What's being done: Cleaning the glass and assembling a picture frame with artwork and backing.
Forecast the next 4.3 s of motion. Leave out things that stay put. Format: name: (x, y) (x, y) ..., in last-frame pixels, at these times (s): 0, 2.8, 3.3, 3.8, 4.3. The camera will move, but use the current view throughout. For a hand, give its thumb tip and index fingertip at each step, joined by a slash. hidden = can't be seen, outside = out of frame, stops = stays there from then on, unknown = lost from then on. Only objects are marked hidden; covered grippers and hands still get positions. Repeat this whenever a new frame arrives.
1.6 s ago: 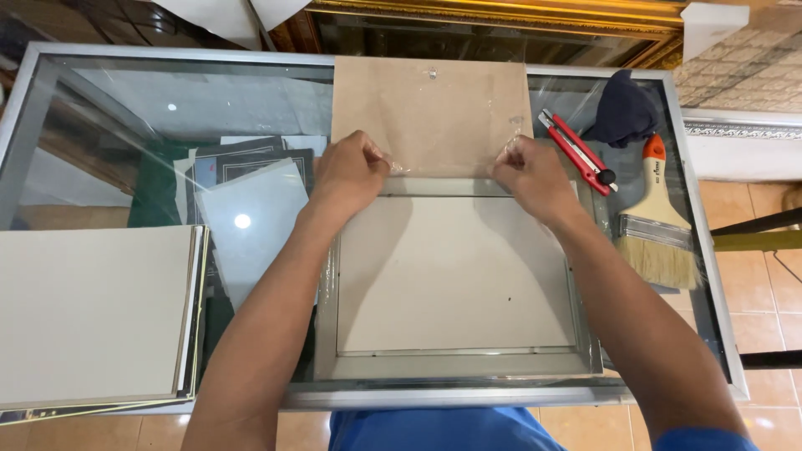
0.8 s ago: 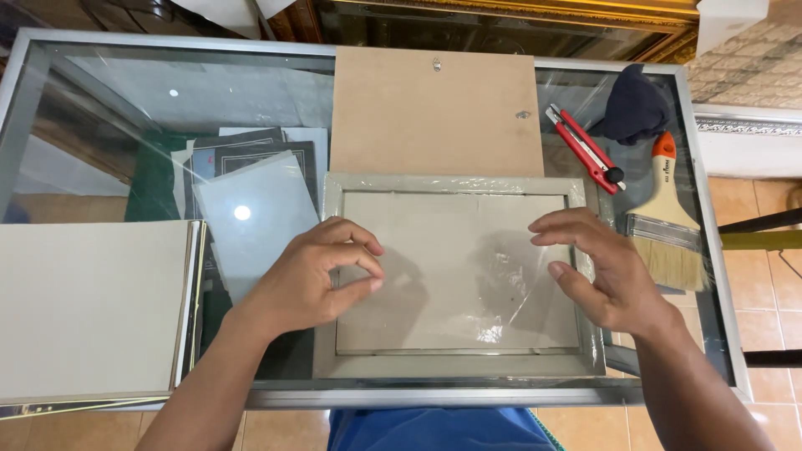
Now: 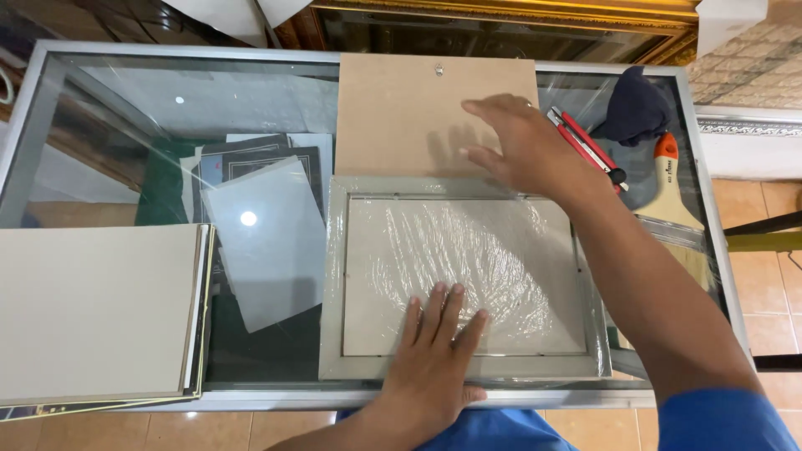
brown backing board: (437, 118) (453, 318) (461, 275) stops
clear plastic film: (461, 273) (455, 215) hidden hidden hidden
left hand: (485, 393)/(480, 310) outside/(471, 447) (477, 370)/(470, 345) (400, 343)/(375, 286) (398, 351)/(347, 279)
right hand: (474, 153)/(470, 106) (475, 417)/(444, 334) (483, 375)/(461, 293) (480, 361)/(504, 293) (502, 347)/(534, 280)

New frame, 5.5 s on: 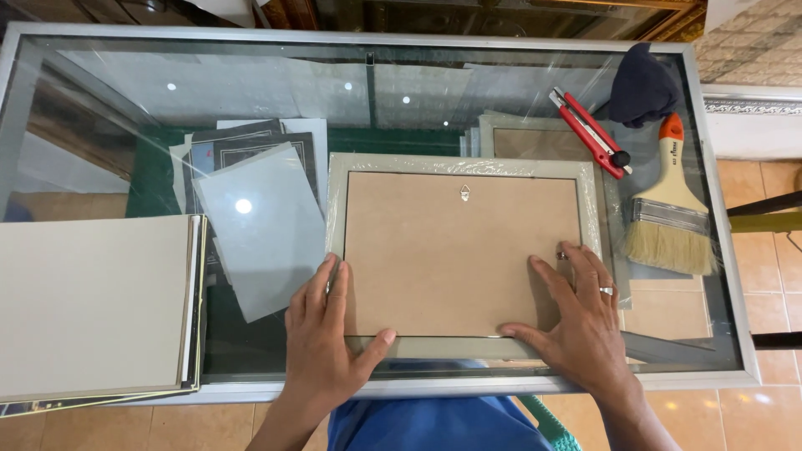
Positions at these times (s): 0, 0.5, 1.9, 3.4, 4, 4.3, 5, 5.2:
white ornate picture frame with tulip print: (464, 256) (464, 256) (448, 241) (443, 246) (446, 241) (450, 248) (449, 241) (448, 234)
brown backing board: (464, 256) (464, 256) (448, 241) (443, 245) (446, 241) (450, 247) (449, 241) (448, 233)
left hand: (389, 332)/(343, 266) (391, 320)/(351, 269) (389, 164)/(383, 161) (348, 322)/(357, 323) (339, 319)/(329, 333) (333, 247)/(301, 245) (331, 240)/(312, 240) (334, 235)/(331, 244)
right hand: (498, 336)/(534, 266) (499, 332)/(528, 268) (516, 173)/(522, 172) (539, 324)/(530, 324) (539, 318)/(539, 329) (557, 265)/(593, 246) (567, 253)/(579, 247) (564, 236)/(572, 239)

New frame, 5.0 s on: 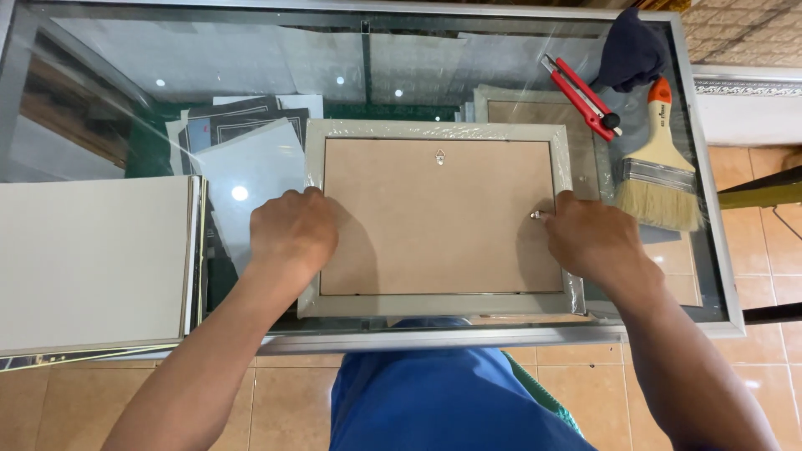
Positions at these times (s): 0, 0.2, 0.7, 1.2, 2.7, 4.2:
white ornate picture frame with tulip print: (440, 215) (439, 209) (439, 209) (442, 216) (440, 236) (442, 197)
brown backing board: (440, 215) (438, 209) (439, 209) (442, 216) (440, 233) hidden
left hand: (323, 214)/(306, 216) (327, 211)/(324, 220) (357, 127)/(358, 136) (379, 140)/(375, 145) (354, 281)/(337, 287) (252, 116)/(248, 158)
right hand: (554, 223)/(566, 219) (551, 208)/(559, 213) (531, 135)/(531, 131) (509, 146)/(508, 158) (540, 289)/(531, 288) (592, 136)/(635, 117)

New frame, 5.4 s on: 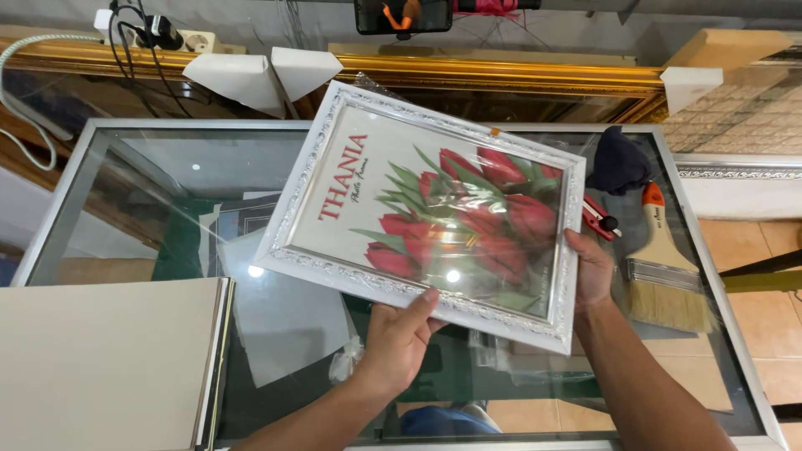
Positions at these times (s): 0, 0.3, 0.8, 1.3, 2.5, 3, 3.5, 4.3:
white ornate picture frame with tulip print: (432, 213) (334, 179) (149, 183) (150, 185) (179, 183) stops
plastic-wrapped picture frame with brown back: (551, 269) (551, 269) (551, 269) (551, 269) (551, 269) (551, 269) (551, 269) (538, 260)
left hand: (429, 299)/(439, 286) (334, 245)/(348, 241) (138, 238)/(137, 216) (132, 239)/(130, 225) (431, 226)/(400, 181) (453, 239)/(421, 199) (450, 245)/(417, 198) (448, 246)/(416, 201)
right hand: (569, 238)/(547, 221) (557, 218)/(524, 192) (553, 215)/(521, 189) (558, 215)/(521, 189) (510, 233)/(506, 201) (531, 229)/(515, 203) (550, 448)/(549, 409) (556, 348)/(565, 336)

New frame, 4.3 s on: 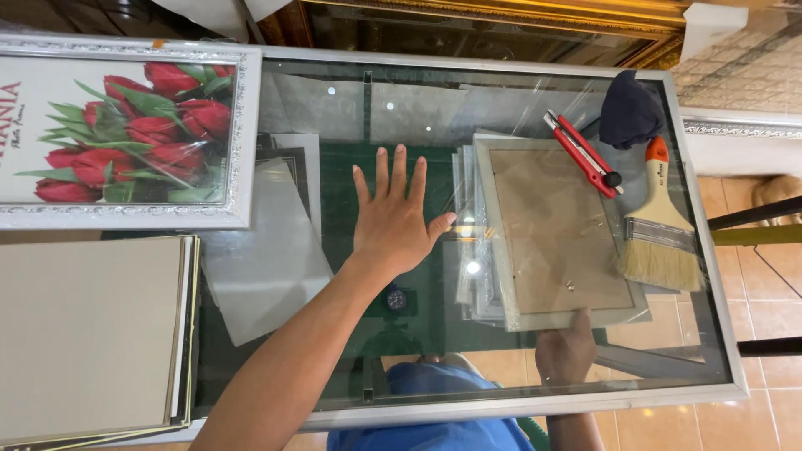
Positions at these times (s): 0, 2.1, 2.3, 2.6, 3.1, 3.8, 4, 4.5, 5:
plastic-wrapped picture frame with brown back: (559, 229) hidden (664, 335) (489, 230) (453, 230) (453, 239) stops
red utility knife: (583, 154) (583, 154) (583, 154) (583, 154) (583, 154) (583, 154) (583, 154) (591, 134) (401, 205)
left hand: (451, 212)/(416, 161) (468, 198)/(437, 160) (479, 206)/(483, 193) (351, 209)/(347, 205) (339, 221)/(318, 220) (337, 226)/(310, 215) (337, 217)/(312, 195) (336, 184)/(311, 155) (339, 161)/(330, 151)

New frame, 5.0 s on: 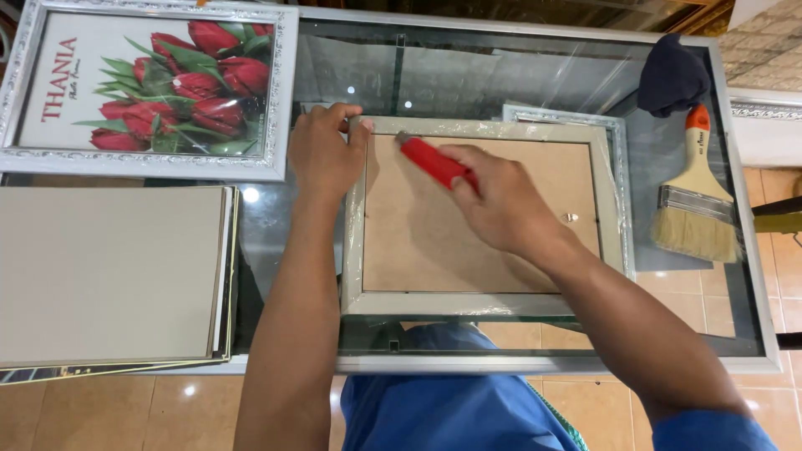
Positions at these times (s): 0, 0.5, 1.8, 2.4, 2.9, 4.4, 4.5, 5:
red utility knife: (441, 167) (402, 248) (657, 143) (651, 176) (658, 287) (417, 271) (440, 271) (663, 280)
right hand: (459, 183)/(440, 148) (412, 256)/(400, 243) (688, 145)/(657, 138) (652, 189)/(643, 183) (671, 305)/(651, 275) (456, 284)/(414, 278) (484, 277)/(434, 271) (711, 282)/(660, 276)

